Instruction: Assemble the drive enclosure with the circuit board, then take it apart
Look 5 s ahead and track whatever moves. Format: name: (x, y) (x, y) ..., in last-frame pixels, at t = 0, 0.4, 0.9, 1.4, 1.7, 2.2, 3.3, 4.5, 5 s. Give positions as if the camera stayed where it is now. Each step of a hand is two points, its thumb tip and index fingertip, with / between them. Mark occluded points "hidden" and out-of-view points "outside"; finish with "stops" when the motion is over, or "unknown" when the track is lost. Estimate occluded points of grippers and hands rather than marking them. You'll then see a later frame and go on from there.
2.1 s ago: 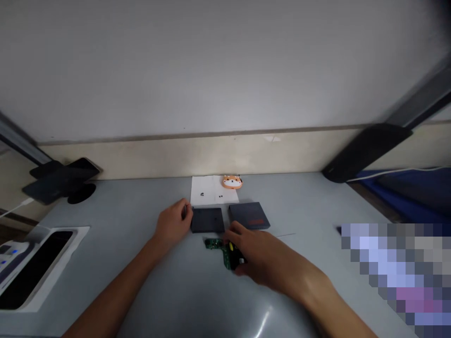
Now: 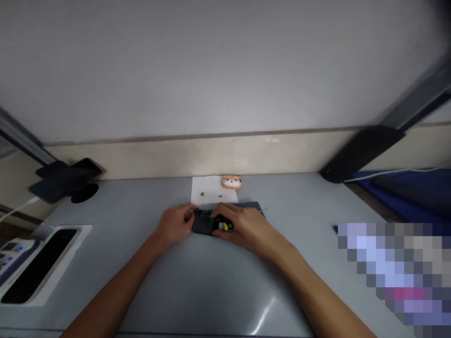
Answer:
green circuit board: (213, 219) (213, 219) (213, 219) (211, 219) (211, 222) (219, 225) stops
black and yellow screwdriver: (228, 225) (226, 226) (226, 225) (223, 224) (224, 226) (252, 203) (244, 192) (252, 198) (248, 203)
tiny black screw: (221, 196) (221, 196) (221, 196) (221, 196) (221, 196) (221, 196) (221, 196) (223, 209) (220, 216)
left hand: (193, 213)/(197, 211) (193, 214)/(196, 213) (193, 213)/(196, 213) (191, 212)/(194, 211) (190, 216)/(194, 216) (217, 234)/(222, 213) (218, 236)/(224, 218) (219, 236)/(223, 215) (218, 231)/(220, 216)
right hand: (218, 231)/(214, 219) (220, 232)/(211, 213) (221, 233)/(212, 212) (218, 234)/(212, 216) (219, 236)/(212, 218) (241, 201)/(231, 193) (246, 182)/(243, 188) (258, 184)/(253, 193) (253, 189)/(248, 199)

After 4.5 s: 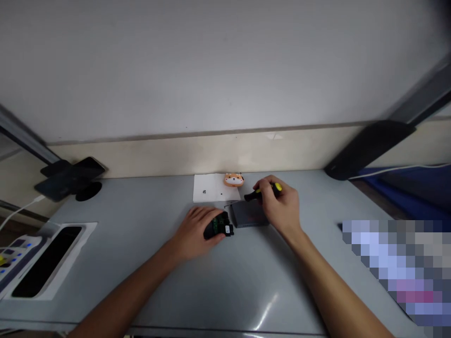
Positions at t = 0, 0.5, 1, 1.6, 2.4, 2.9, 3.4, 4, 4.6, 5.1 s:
black and yellow screwdriver: (254, 195) (250, 201) (244, 205) (246, 206) (246, 203) (240, 203) (239, 203) (238, 203) (236, 204) (234, 202)
tiny black screw: (225, 207) (222, 213) (216, 218) (215, 215) (224, 220) hidden hidden hidden hidden hidden
left hand: (221, 234)/(225, 213) (220, 228)/(222, 214) (215, 220)/(217, 220) (213, 217)/(217, 218) (221, 226)/(224, 217) (222, 234)/(224, 213) (222, 234)/(225, 212) (222, 234)/(225, 213) (222, 234)/(225, 213) (222, 234)/(222, 224)
right hand: (260, 182)/(255, 191) (255, 186)/(250, 197) (250, 191)/(246, 201) (253, 191)/(249, 202) (250, 191)/(249, 192) (237, 196)/(240, 192) (236, 195)/(239, 193) (236, 194)/(238, 194) (233, 197)/(237, 195) (231, 194)/(231, 189)

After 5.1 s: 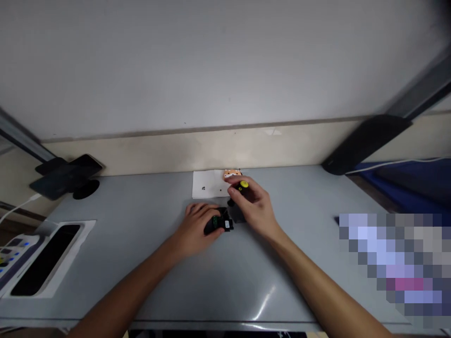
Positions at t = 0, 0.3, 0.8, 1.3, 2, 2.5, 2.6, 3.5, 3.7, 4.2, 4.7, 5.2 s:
black and yellow screwdriver: (235, 197) (239, 198) (246, 200) (242, 197) (243, 200) (246, 199) (246, 198) (240, 201) (245, 200) (237, 201) (237, 204) (238, 200)
right hand: (231, 189)/(231, 184) (247, 183)/(236, 186) (246, 180)/(247, 189) (249, 182)/(247, 191) (250, 180)/(243, 190) (248, 181)/(249, 191) (256, 175)/(248, 189) (248, 185)/(249, 193) (247, 182)/(249, 192) (243, 189)/(239, 199) (236, 189)/(240, 197) (246, 180)/(233, 185)

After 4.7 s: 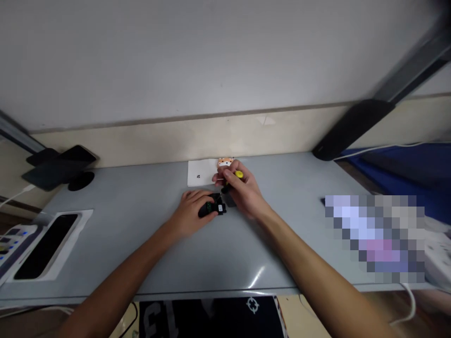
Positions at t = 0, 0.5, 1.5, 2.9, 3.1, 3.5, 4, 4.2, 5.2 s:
right hand: (226, 172)/(231, 179) (236, 163)/(225, 169) (231, 173)/(224, 184) (229, 172)/(231, 181) (236, 167)/(226, 176) (228, 171)/(233, 175) (235, 170)/(235, 177) (235, 164)/(235, 172) (234, 169)/(227, 181)

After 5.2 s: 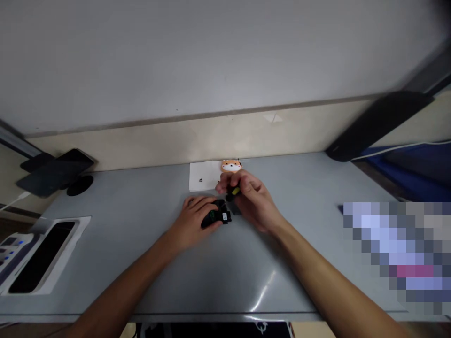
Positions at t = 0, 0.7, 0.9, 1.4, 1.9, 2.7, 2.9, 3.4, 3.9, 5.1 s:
black and yellow screwdriver: (233, 193) (237, 191) (235, 186) (237, 186) (236, 190) (234, 185) (237, 189) (242, 179) (242, 173) (233, 180)
tiny black screw: (218, 181) (218, 181) (218, 181) (218, 181) (218, 181) (218, 181) (218, 181) (218, 181) (218, 181) (199, 197)
left hand: (220, 221)/(219, 213) (220, 221)/(219, 213) (220, 221)/(219, 213) (220, 222)/(219, 214) (219, 222)/(220, 213) (219, 221)/(220, 213) (220, 221)/(220, 214) (220, 221)/(221, 214) (219, 220)/(218, 215) (200, 197)/(203, 197)
right hand: (241, 178)/(232, 190) (238, 174)/(238, 181) (252, 165)/(224, 174) (250, 166)/(239, 183) (240, 171)/(240, 181) (239, 169)/(230, 171) (234, 172)/(239, 181) (248, 163)/(243, 171) (249, 163)/(245, 167) (245, 163)/(236, 172)

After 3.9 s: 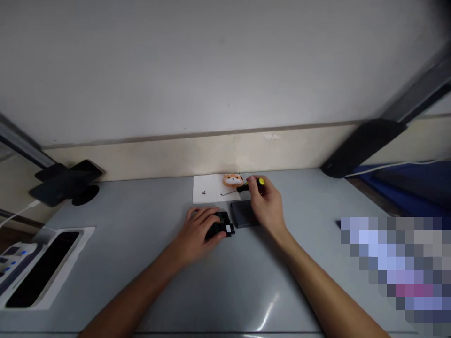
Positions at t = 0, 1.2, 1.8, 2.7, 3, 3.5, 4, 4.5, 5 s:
black and yellow screwdriver: (244, 188) (236, 194) (229, 199) (225, 202) stops
tiny black screw: (221, 194) (203, 210) (202, 213) (202, 214) hidden hidden hidden hidden hidden
left hand: (223, 233)/(221, 228) (204, 210)/(207, 210) (195, 211)/(205, 208) (195, 214)/(205, 215) stops
right hand: (250, 179)/(246, 182) (246, 178)/(239, 187) (237, 189)/(232, 191) (231, 192)/(227, 194) (230, 193)/(227, 195) stops

